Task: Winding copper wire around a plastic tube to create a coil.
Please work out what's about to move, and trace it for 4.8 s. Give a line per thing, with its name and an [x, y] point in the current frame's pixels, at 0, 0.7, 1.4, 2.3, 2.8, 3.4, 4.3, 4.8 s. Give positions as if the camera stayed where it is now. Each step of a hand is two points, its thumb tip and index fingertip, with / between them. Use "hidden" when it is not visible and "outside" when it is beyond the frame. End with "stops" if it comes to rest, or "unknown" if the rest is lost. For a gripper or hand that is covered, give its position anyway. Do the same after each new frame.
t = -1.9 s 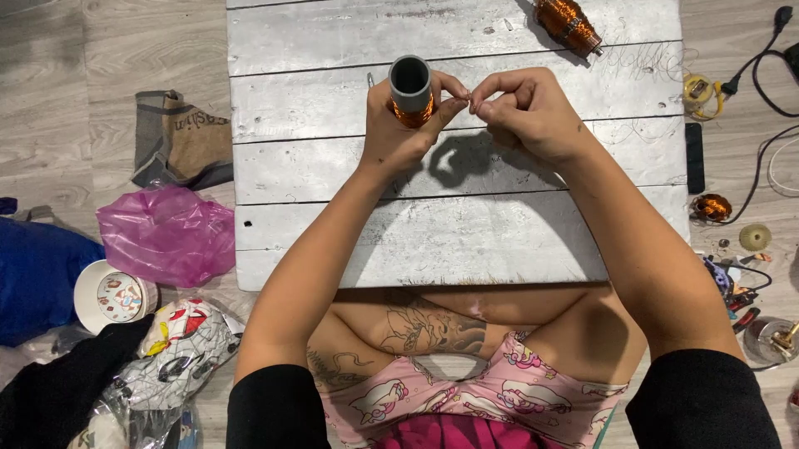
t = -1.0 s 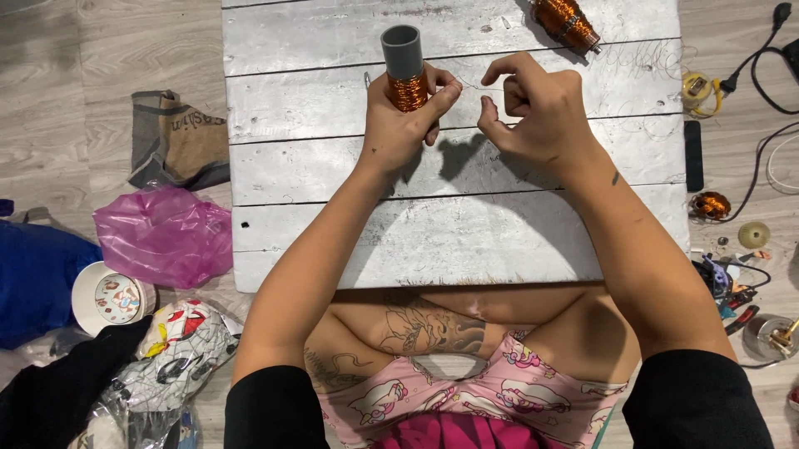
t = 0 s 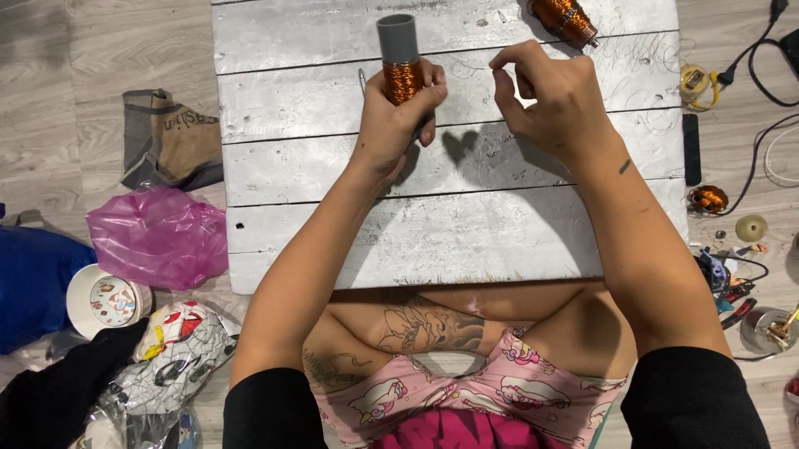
thin copper wire strand: [481, 69] [469, 87] [460, 87] [462, 104] [467, 90] [469, 89] [469, 88] hidden
left hand: [444, 90]/[434, 85] [451, 90]/[439, 82] [453, 89]/[433, 79] [457, 106]/[435, 95] [448, 97]/[429, 87] [461, 101]/[442, 94] [452, 84]/[446, 74] [448, 82]/[427, 77]
right hand: [504, 70]/[498, 64] [482, 93]/[486, 96] [490, 62]/[469, 41] [468, 108]/[468, 103] [477, 92]/[496, 90] [472, 85]/[477, 87] [489, 82]/[481, 40] [467, 111]/[463, 76]

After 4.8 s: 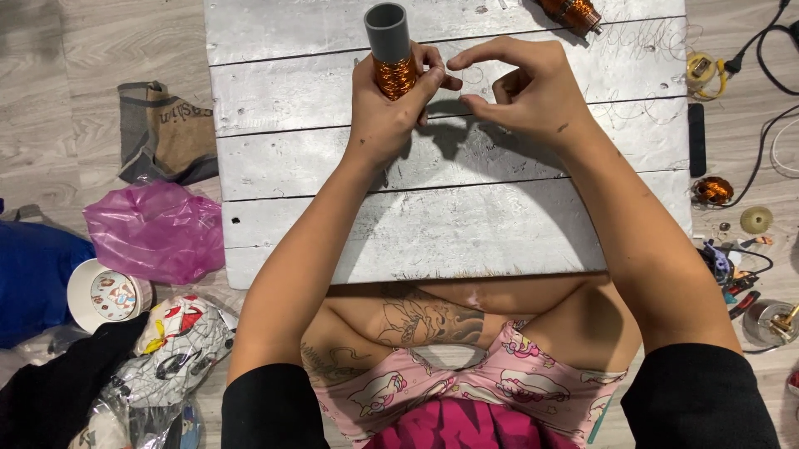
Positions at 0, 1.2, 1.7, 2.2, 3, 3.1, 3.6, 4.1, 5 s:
grey plastic tube with copper coil: [393, 65] [404, 71] [412, 77] [429, 86] [463, 123] [462, 123] [386, 61] [396, 64] [292, 33]
thin copper wire strand: hidden [470, 90] [471, 87] [476, 94] [461, 89] [459, 89] [449, 86] [424, 115] [416, 45]
left hand: [445, 75]/[423, 70] [443, 89]/[430, 82] [453, 101]/[442, 85] [474, 118]/[456, 102] [481, 130]/[488, 115] [487, 131]/[488, 107] [444, 78]/[419, 69] [447, 77]/[428, 64] [324, 13]/[318, 41]
right hand: [464, 105]/[461, 69] [484, 90]/[481, 80] [483, 83]/[484, 83] [489, 94]/[485, 87] [486, 79]/[489, 76] [483, 73]/[482, 74] [459, 93]/[455, 87] [444, 125]/[445, 120] [513, 59]/[499, 64]

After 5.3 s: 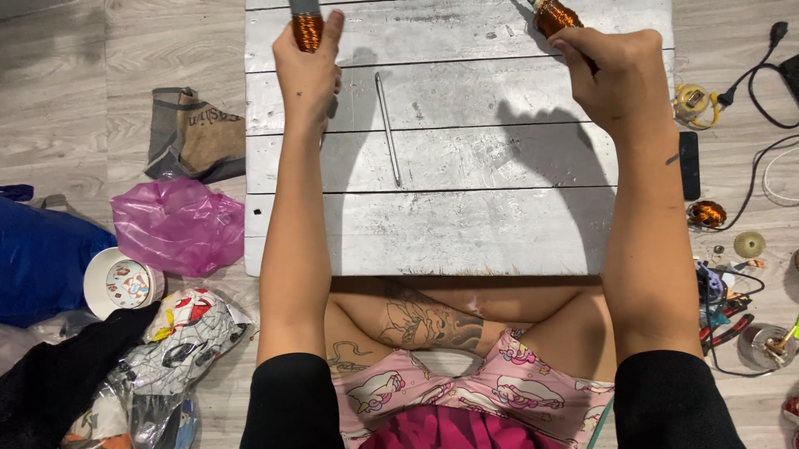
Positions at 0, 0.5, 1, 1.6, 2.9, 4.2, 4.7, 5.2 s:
grey plastic tube with copper coil: [308, 32] [414, 59] [396, 50] [345, 35] [300, 28] [364, 41] [348, 35] [371, 39]
thin copper wire strand: [449, 30] [448, 46] [447, 62] [527, 75] [465, 38] [409, 66] [479, 94] hidden
left hand: [340, 14]/[330, 40] [447, 50]/[438, 74] [418, 34]/[418, 70] [360, 12]/[370, 46] [306, 3]/[327, 30] [384, 28]/[382, 55] [368, 21]/[366, 49] [397, 29]/[384, 46]
right hand: [565, 40]/[559, 38] [449, 82]/[452, 91] [473, 75]/[479, 81] [592, 108]/[585, 95] [583, 58]/[569, 57] [437, 88]/[455, 110] [566, 143]/[570, 163] [583, 147]/[638, 75]

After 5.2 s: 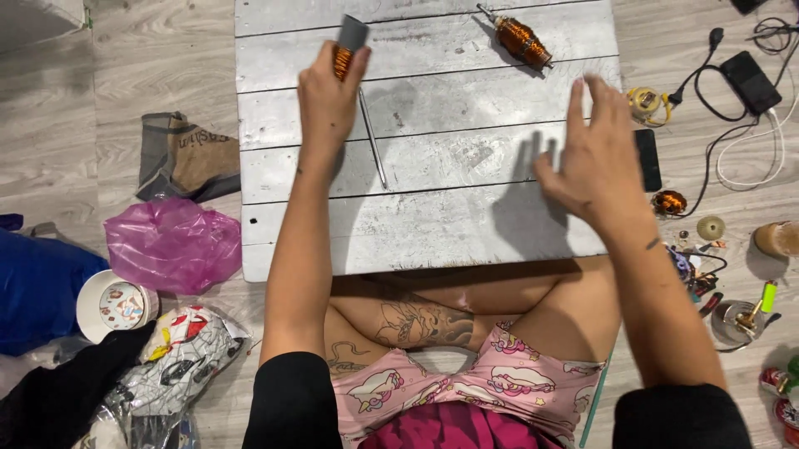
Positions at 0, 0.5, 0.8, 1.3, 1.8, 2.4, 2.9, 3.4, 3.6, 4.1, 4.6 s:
grey plastic tube with copper coil: [345, 59] [401, 66] [421, 85] [435, 110] [451, 162] [448, 182] [449, 193] [455, 215] [443, 168] [480, 225] [573, 159]
left hand: [367, 48]/[357, 64] [431, 63]/[399, 85] [429, 106]/[414, 95] [408, 110]/[415, 98] [421, 154]/[425, 150] [425, 174]/[424, 175] [427, 184]/[425, 186] [424, 219]/[432, 201] [414, 177]/[416, 162] [479, 233]/[492, 168] [588, 190]/[599, 142]
right hand: [539, 144]/[578, 79] [431, 99]/[427, 105] [462, 112]/[443, 105] [461, 127]/[455, 130] [468, 122]/[461, 134] [469, 116]/[456, 126] [454, 137]/[448, 147] [469, 175]/[460, 182] [465, 195]/[460, 197] [502, 169]/[491, 175] [664, 99]/[651, 89]

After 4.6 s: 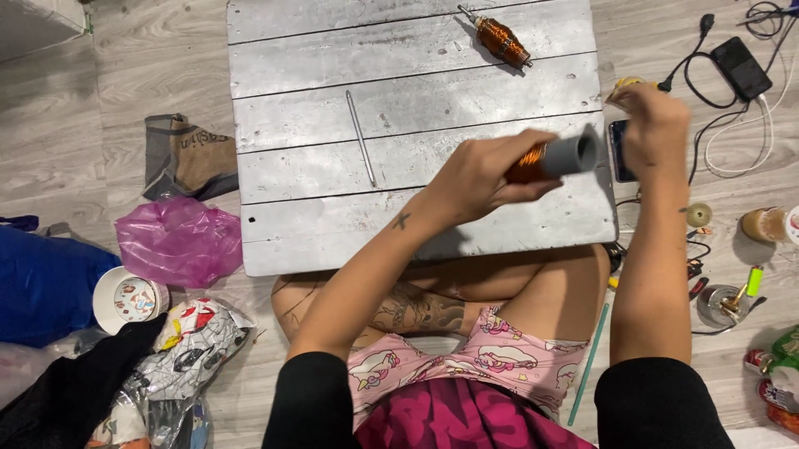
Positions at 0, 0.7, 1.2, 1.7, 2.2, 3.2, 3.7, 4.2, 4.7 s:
grey plastic tube with copper coil: [539, 160] [337, 173] [382, 291] [385, 248] [398, 271] [396, 241] [411, 299] [348, 244] [373, 249]
thin copper wire strand: hidden hidden hidden hidden [395, 301] [411, 272] hidden hidden hidden
left hand: [555, 189]/[561, 142] [369, 189]/[362, 166] [397, 306]/[412, 289] [392, 273]/[367, 248] [377, 290]/[376, 267] [368, 246]/[369, 240] [435, 323]/[440, 249] [361, 251]/[381, 244] [398, 254]/[395, 254]
right hand: [632, 100]/[618, 91] [551, 158]/[529, 111] [419, 286]/[406, 281] [427, 306]/[418, 300] [416, 330]/[417, 333] [433, 297]/[429, 295] [443, 265]/[427, 271] [433, 268]/[418, 231] [444, 250]/[424, 222]

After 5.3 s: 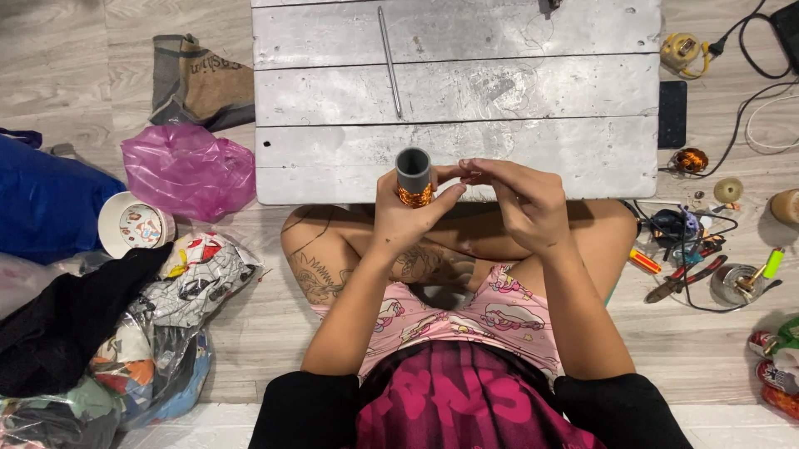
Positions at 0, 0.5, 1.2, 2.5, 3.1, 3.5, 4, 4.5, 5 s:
grey plastic tube with copper coil: [415, 185] [416, 178] [454, 210] [433, 180] [438, 149] [427, 62] outside outside outside
thin copper wire strand: hidden hidden [483, 175] [474, 166] [467, 128] [468, 57] outside outside outside
left hand: [462, 188]/[440, 192] [467, 192]/[436, 192] [486, 223]/[464, 189] [454, 177]/[453, 172] [445, 144]/[452, 136] [451, 63]/[439, 65] outside/[427, 0] outside outside
right hand: [490, 172]/[471, 161] [491, 166]/[470, 163] [504, 176]/[495, 168] [489, 159]/[492, 169] [481, 120]/[479, 130] [482, 58]/[473, 41] outside outside outside

